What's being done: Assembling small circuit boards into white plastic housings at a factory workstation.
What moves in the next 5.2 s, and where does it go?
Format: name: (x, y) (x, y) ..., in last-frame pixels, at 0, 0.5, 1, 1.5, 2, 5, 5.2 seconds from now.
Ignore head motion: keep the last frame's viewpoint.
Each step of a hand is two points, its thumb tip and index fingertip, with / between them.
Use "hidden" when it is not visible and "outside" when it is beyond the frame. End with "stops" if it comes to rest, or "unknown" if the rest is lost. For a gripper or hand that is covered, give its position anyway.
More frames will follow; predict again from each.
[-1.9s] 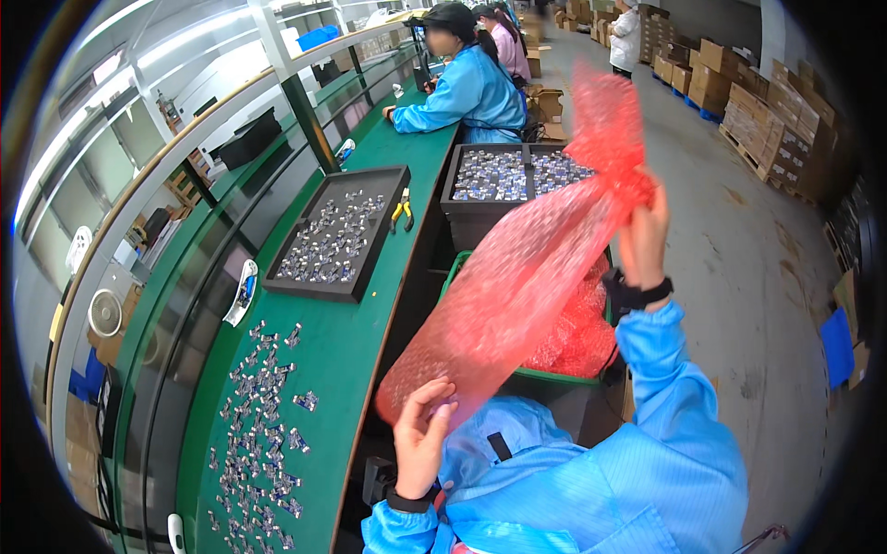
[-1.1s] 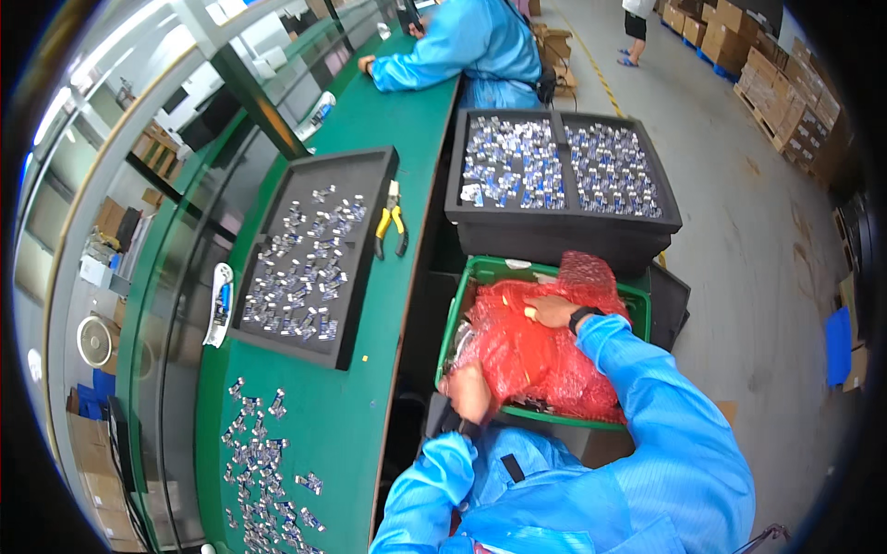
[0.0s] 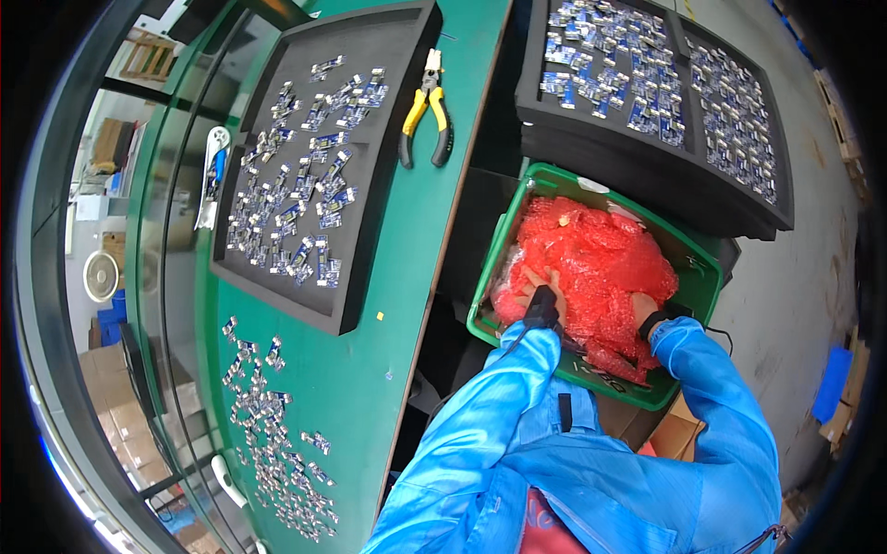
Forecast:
red bubble wrap bag: (593, 277) (578, 260) (589, 249) (597, 254) (587, 271) stops
left hand: (547, 273)/(525, 261) (569, 364)/(561, 323) (500, 495)/(496, 468) (485, 489)/(482, 462) (446, 425)/(443, 414) (471, 303)/(467, 305) (467, 307)/(464, 309)
right hand: (620, 301)/(621, 303) (617, 281)/(619, 281) (628, 282)/(627, 281) (649, 292)/(650, 288) (652, 330)/(656, 319) unknown

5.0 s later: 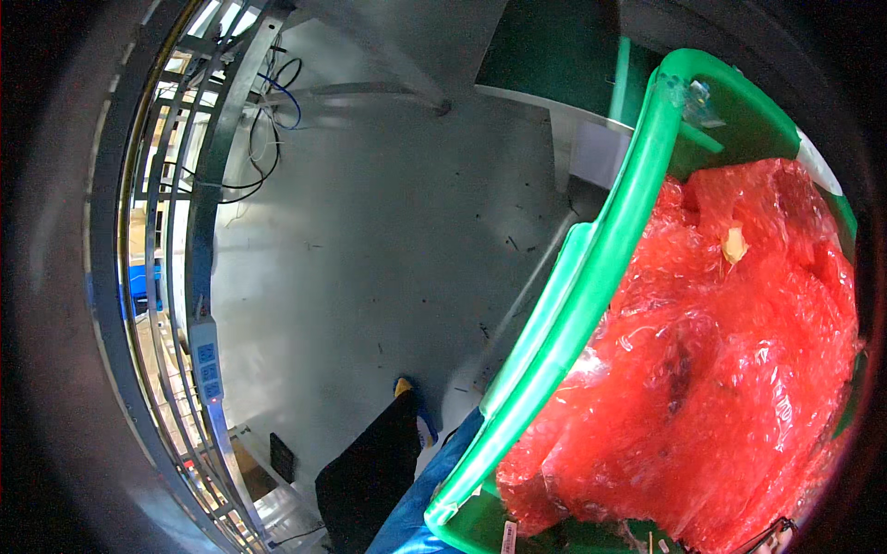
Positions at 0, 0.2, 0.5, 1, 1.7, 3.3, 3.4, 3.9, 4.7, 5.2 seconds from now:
small blue circuit board: hidden hidden hidden hidden hidden (720, 485) (735, 467) outside outside hidden
left hand: (498, 334)/(493, 336) (492, 341)/(487, 342) (491, 374)/(488, 375) (542, 390)/(536, 388) (535, 365)/(532, 362) (734, 476)/(720, 482) (747, 456)/(733, 463) outside (499, 469)/(481, 452) outside

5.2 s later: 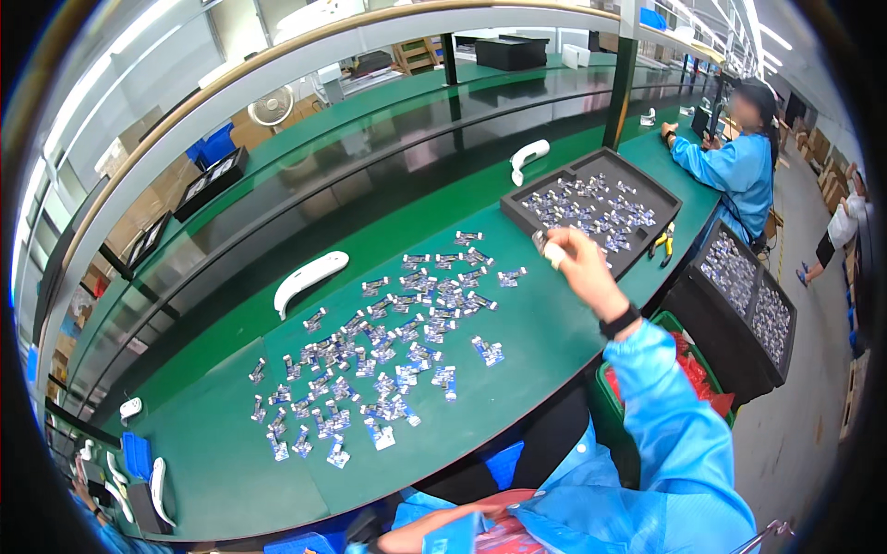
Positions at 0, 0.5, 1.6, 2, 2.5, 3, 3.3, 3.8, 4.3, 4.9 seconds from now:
curved white plastic housing: (527, 155) (539, 158) (382, 352) (394, 409) (372, 390) (397, 400) (402, 415) (411, 425) (414, 426) (431, 418)
curved white plastic housing: (308, 277) (319, 273) (217, 427) stops
small blue circuit board: (541, 241) (516, 174) (406, 399) (448, 427) (414, 433) (442, 399) (434, 415) (430, 431) (433, 431) (429, 410)
left hand: (478, 534)/(502, 510) (307, 298)/(291, 268) (366, 429)/(328, 390) (395, 395)/(362, 382) (340, 389)/(362, 372) (404, 411)/(386, 380) (438, 437)/(409, 397) (444, 445)/(411, 405) (445, 443)/(427, 404) (423, 423)/(429, 398)
right hand: (549, 249)/(550, 242) (515, 174)/(527, 174) (424, 409)/(416, 398) (461, 431)/(439, 422) (435, 438)/(429, 423) (467, 399)/(457, 383) (453, 417)/(444, 398) (448, 430)/(433, 414) (455, 427)/(429, 418) (466, 405)/(442, 382)

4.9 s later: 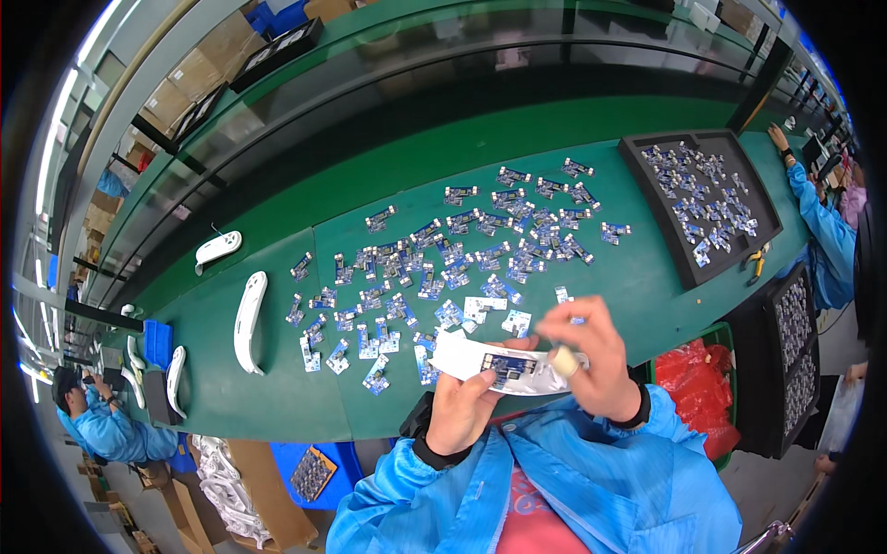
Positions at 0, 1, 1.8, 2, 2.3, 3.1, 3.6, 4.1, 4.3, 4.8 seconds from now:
curved white plastic housing: (502, 367) (355, 149) (433, 124) stops
curved white plastic housing: (218, 248) (218, 248) (218, 248) (241, 223) (268, 199) (452, 401) (510, 404) (489, 385) (494, 383) (487, 386)
small blue circuit board: (509, 367) (383, 122) (391, 105) stops
small blue circuit board: hidden hidden hidden hidden hidden hidden (531, 329) (521, 385) (502, 389) (494, 392)
left hand: (493, 372)/(504, 342) (326, 161)/(332, 149) (241, 224)/(247, 226) (247, 245)/(250, 250) (273, 223)/(273, 213) (331, 412)/(333, 360) (406, 385)/(389, 333) (513, 406)/(504, 350) stops
right hand: (547, 369)/(532, 340) (528, 287)/(520, 267) (584, 286)/(575, 268) (578, 288)/(568, 275) (587, 283)/(578, 271) (498, 360)/(507, 347) (536, 342)/(536, 329) (539, 387)/(532, 368) (529, 396)/(516, 382) (526, 397)/(505, 380)

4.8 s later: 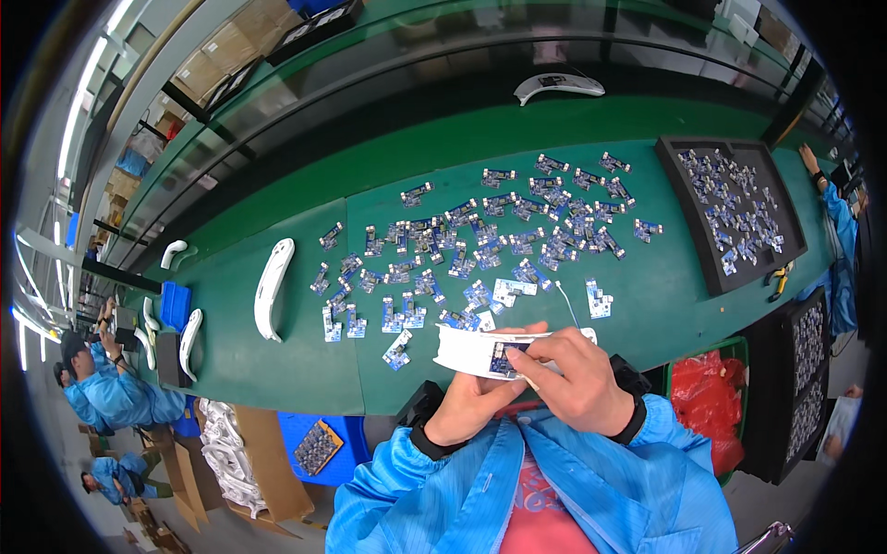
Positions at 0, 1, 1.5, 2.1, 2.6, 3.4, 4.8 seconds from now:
curved white plastic housing: (272, 287) (272, 287) (272, 287) (272, 287) (272, 287) (269, 289) (549, 336)
curved white plastic housing: (502, 353) (536, 277) (549, 290) (419, 125) (470, 97) stops
small blue circuit board: (509, 359) (521, 343) (538, 338) (375, 101) (571, 71) stops
small blue circuit board: hidden hidden hidden hidden hidden (593, 245) (588, 325)
left hand: (526, 384)/(524, 329) (515, 343)/(529, 322) (527, 352)/(539, 322) (385, 115)/(395, 111) (336, 186)/(362, 193) (245, 318)/(253, 298) (532, 351)/(533, 309)
right hand: (539, 375)/(519, 353) (529, 370)/(516, 345) (563, 334)/(557, 302) (612, 275)/(602, 259) (600, 286)/(591, 278) (608, 254)/(602, 241) (599, 338)/(602, 323)

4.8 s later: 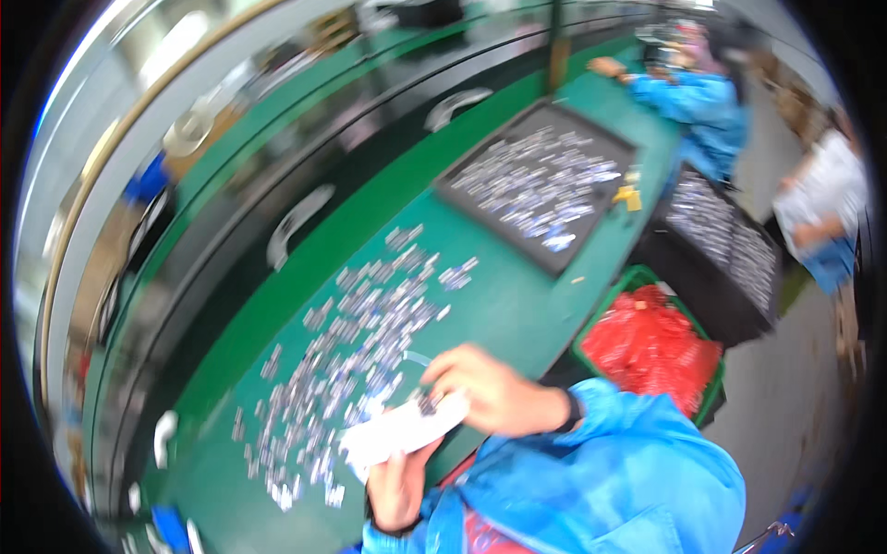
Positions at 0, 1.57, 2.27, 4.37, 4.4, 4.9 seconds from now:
curved white plastic housing: (405, 428) (390, 457) (335, 442) (216, 305) stops
curved white plastic housing: (164, 436) (164, 436) (164, 436) (256, 501) (261, 504) (323, 490)
small blue circuit board: (428, 402) (383, 466) (328, 443) (211, 308) stops
small blue circuit board: hidden hidden hidden (373, 441) (373, 441) (389, 474)
left hand: (399, 446)/(391, 408) (403, 460)/(401, 435) (329, 445)/(329, 418) (272, 515)/(257, 488) (283, 517)/(266, 489) (366, 493)/(338, 460)
right hand: (447, 405)/(439, 393) (431, 457)/(401, 450) (408, 404)/(388, 377) (395, 455)/(382, 443) (396, 454)/(384, 444) (412, 474)/(391, 467)

